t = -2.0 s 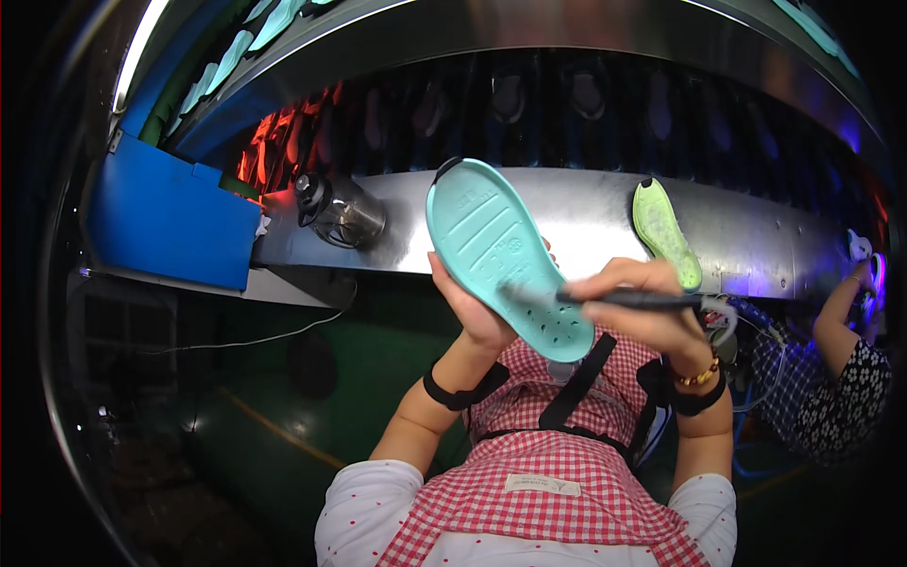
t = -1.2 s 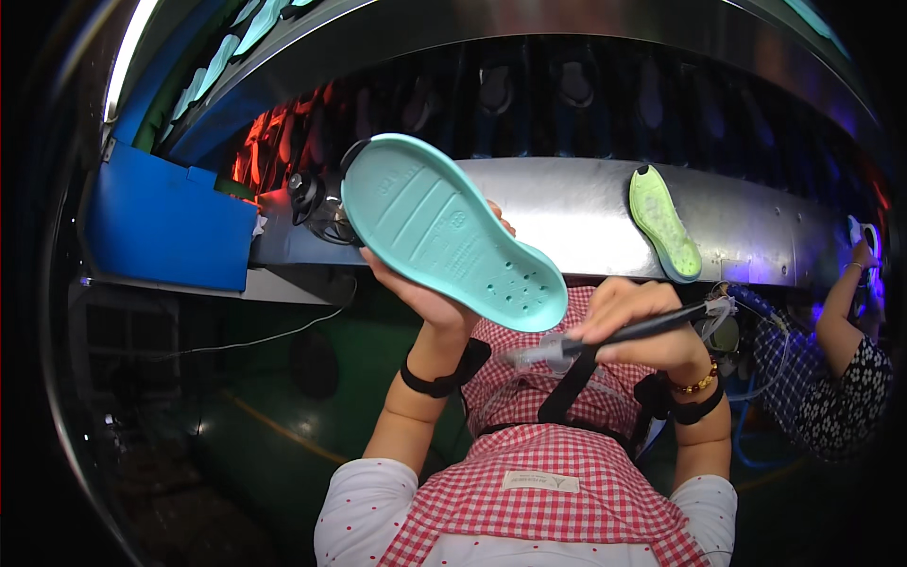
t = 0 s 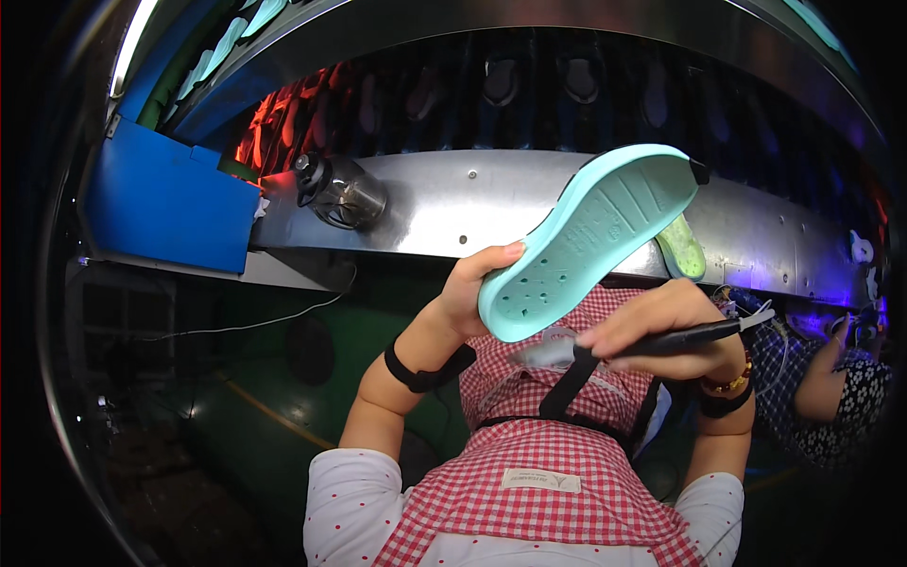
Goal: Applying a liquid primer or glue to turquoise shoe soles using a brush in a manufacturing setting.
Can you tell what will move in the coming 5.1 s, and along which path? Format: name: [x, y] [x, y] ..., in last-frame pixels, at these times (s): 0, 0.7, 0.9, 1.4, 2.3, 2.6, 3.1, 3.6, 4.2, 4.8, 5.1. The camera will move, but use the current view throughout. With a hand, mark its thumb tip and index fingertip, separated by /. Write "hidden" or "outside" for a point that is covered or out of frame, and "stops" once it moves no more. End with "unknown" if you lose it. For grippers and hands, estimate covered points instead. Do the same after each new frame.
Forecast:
black-handled glue brush: [631, 344] [640, 326] [643, 357] [644, 312] [592, 303] [612, 351] [617, 310] [621, 314] [614, 317] [622, 309] [631, 328]
turquoise shoe sole: [588, 241] [569, 275] [561, 278] [544, 258] [516, 263] [494, 252] [485, 237] [470, 225] [531, 176] [548, 169] [565, 186]
left hand: [512, 246]/[568, 244] [498, 261]/[549, 268] [486, 263]/[537, 263] [434, 252]/[492, 256] [433, 228]/[521, 203] [394, 231]/[488, 196] [375, 219]/[486, 176] [350, 200]/[463, 144] [454, 216]/[542, 182] [465, 207]/[538, 177] [485, 205]/[558, 188]
right hand: [615, 366]/[601, 347] [633, 352]/[617, 343] [638, 358]/[619, 348] [639, 329]/[632, 311] [579, 313]/[573, 292] [598, 356]/[589, 341] [603, 330]/[596, 305] [615, 337]/[605, 314] [606, 330]/[597, 302] [610, 338]/[601, 317] [615, 358]/[606, 335]

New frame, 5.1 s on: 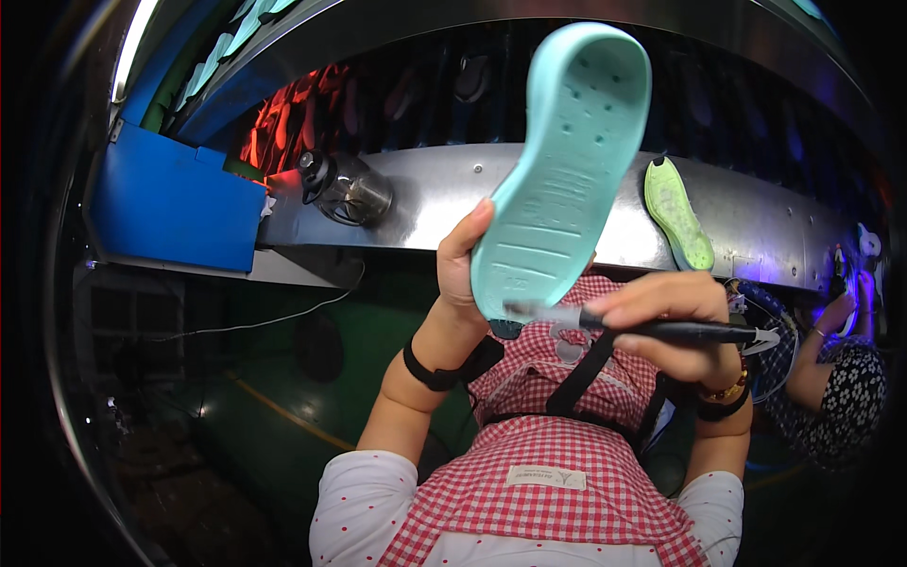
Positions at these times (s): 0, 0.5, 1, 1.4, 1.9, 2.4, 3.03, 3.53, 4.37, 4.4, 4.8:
black-handled glue brush: [631, 323] [640, 353] [655, 303] [637, 254] [677, 265] [692, 266] [677, 257] [663, 248] [673, 245] [674, 244] [692, 244]
turquoise shoe sole: [561, 179] [596, 269] [570, 258] [580, 234] [526, 132] outside stops
left hand: [480, 201]/[555, 181] [562, 250]/[591, 246] [536, 246]/[561, 237] [524, 229]/[564, 228] [462, 136]/[526, 127] outside outside outside outside outside [435, 15]/outside
right hand: [614, 354]/[605, 331] [633, 356]/[613, 353] [657, 314]/[638, 304] [633, 263]/[620, 243] [688, 284]/[677, 259] [703, 271]/[695, 251] [683, 260]/[676, 244] [669, 250]/[661, 235] [673, 245]/[661, 228] [674, 245]/[663, 227] [688, 253]/[685, 228]

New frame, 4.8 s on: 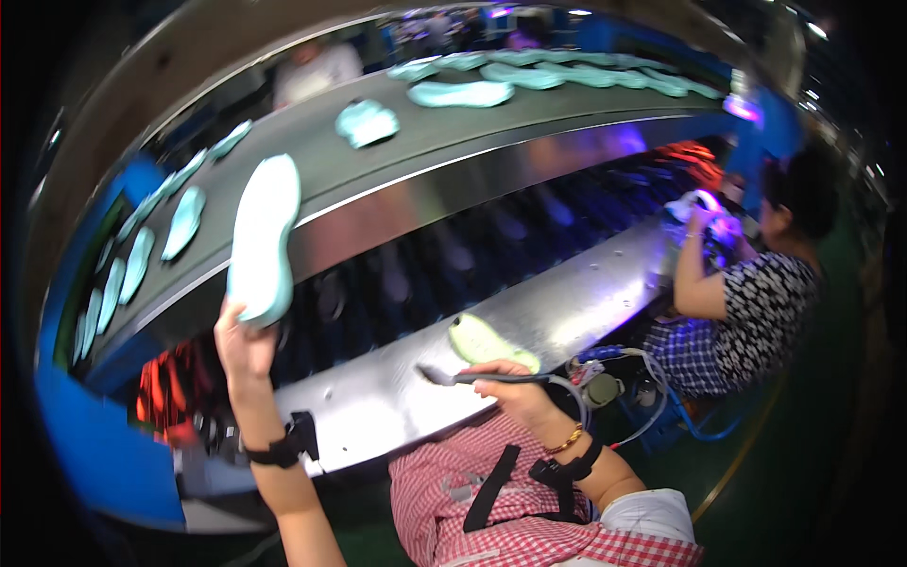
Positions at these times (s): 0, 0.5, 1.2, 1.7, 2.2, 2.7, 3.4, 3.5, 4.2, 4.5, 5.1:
black-handled glue brush: [482, 377] [450, 406] [435, 452] [431, 467] [429, 450] [456, 445] [451, 461] [453, 455] [466, 456] [460, 434] [470, 466]
turquoise shoe sole: [264, 238] [393, 425] [380, 435] [380, 445] [337, 438] [312, 441] [360, 400] [379, 407] [404, 447] [389, 446] [348, 453]
left hand: [240, 296]/[245, 276] [356, 438]/[409, 410] [342, 438]/[381, 407] [337, 439]/[385, 406] [297, 457]/[348, 406] [265, 468]/[310, 405] [339, 447]/[373, 414] [351, 446]/[383, 416] [361, 458]/[401, 444] [336, 462]/[380, 448] [282, 446]/[321, 421]
right hand: [481, 386]/[471, 370] [450, 409]/[441, 400] [432, 458]/[420, 450] [425, 472]/[406, 463] [442, 471]/[422, 462] [452, 463]/[431, 452] [454, 478]/[433, 467] [460, 478]/[438, 470] [479, 473]/[456, 473] [473, 452]/[451, 449] [474, 478]/[453, 467]

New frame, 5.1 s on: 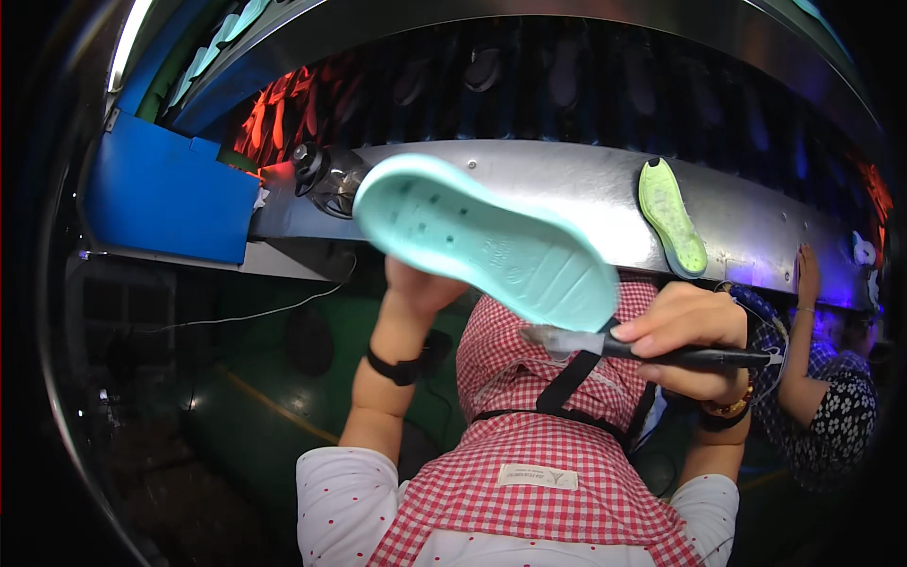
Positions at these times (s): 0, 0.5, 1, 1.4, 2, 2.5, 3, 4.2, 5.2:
black-handled glue brush: [646, 349] [577, 304] [593, 349] [624, 334] [604, 272] [598, 317] [608, 331] [648, 301] [628, 239]
turquoise shoe sole: [488, 244] [504, 243] [489, 233] [473, 224] [490, 172] [510, 159] [540, 162] [564, 256] [556, 218]
left hand: [398, 203]/[470, 189] [427, 212]/[499, 187] [392, 216]/[473, 165] [362, 213]/[451, 153] [414, 219]/[503, 169] [435, 209]/[520, 172] [458, 197]/[526, 177] [523, 242]/[548, 241] [508, 216]/[548, 216]
right hand: [635, 365]/[631, 339] [571, 311]/[568, 296] [576, 352]/[567, 333] [611, 337]/[601, 316] [623, 276]/[607, 256] [591, 331]/[578, 305] [600, 352]/[587, 330] [650, 319]/[630, 311] [623, 241]/[616, 223]

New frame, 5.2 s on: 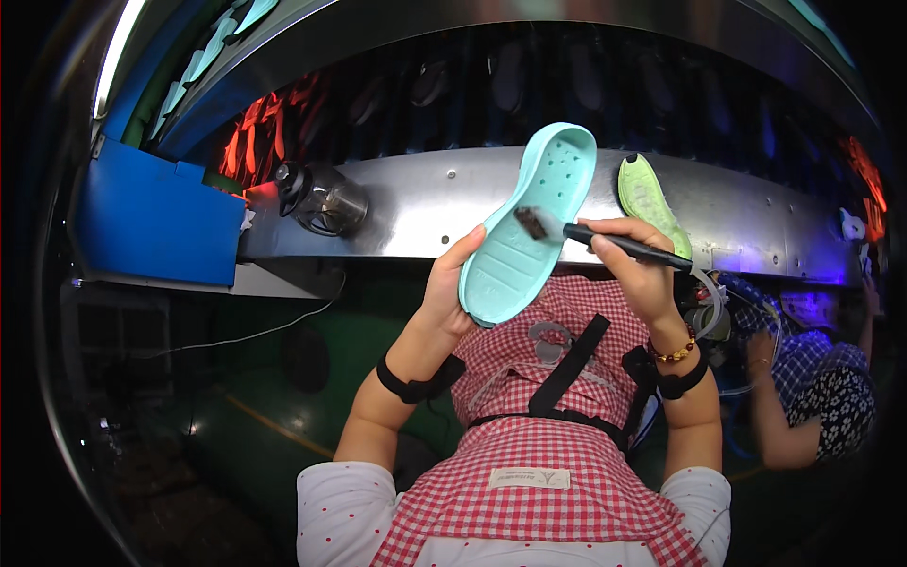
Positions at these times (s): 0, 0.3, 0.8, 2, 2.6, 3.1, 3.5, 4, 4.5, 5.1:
black-handled glue brush: [604, 241] [574, 230] [649, 256] [658, 247] [648, 241] [593, 233] [556, 253] [608, 271] [581, 311] [587, 312]
turquoise shoe sole: [529, 227] [527, 229] [419, 66] outside outside outside outside outside outside hidden
turquoise shoe sole: hidden hidden outside outside [479, 203] [537, 280] [542, 271] [522, 265] [504, 260] [442, 240]
left hand: [481, 228]/[522, 223] [488, 226]/[528, 218] [351, 92]/[429, 63] outside [426, 181]/[506, 177] [478, 236]/[555, 232] [483, 240]/[542, 225] [451, 229]/[526, 214] [427, 227]/[522, 204] [353, 247]/[446, 179]
right hand: [598, 244]/[590, 226] [566, 245]/[574, 213] [687, 259]/[649, 247] [659, 255]/[660, 233] [647, 246]/[645, 227] [586, 233]/[583, 221] [545, 259]/[543, 240] [590, 288]/[581, 266] [575, 330]/[558, 306] [583, 342]/[570, 316]

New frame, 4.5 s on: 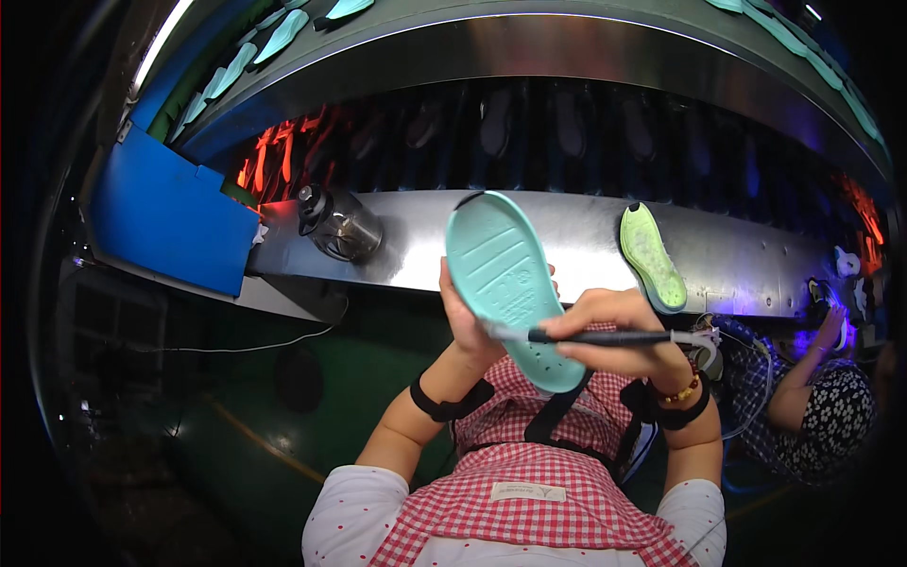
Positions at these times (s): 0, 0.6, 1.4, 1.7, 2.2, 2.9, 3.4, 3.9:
black-handled glue brush: [578, 336] [584, 336] [577, 313] [602, 342] [607, 384] [622, 361] [611, 351] [560, 336]
turquoise shoe sole: [510, 289] [458, 263] [483, 213] [545, 236] [583, 316] [536, 304] [491, 277] [499, 291]
left hand: [441, 256]/[528, 240] [372, 266]/[463, 212] [425, 272]/[504, 229] [472, 280]/[529, 263] [518, 311]/[558, 315] [463, 291]/[512, 295] [420, 242]/[485, 225] [432, 255]/[512, 243]
right hand: [572, 353]/[558, 330] [580, 364]/[568, 339] [587, 328]/[575, 306] [591, 365]/[578, 337] [598, 399]/[580, 387] [624, 372]/[608, 356] [608, 368]/[602, 340] [555, 345]/[548, 326]

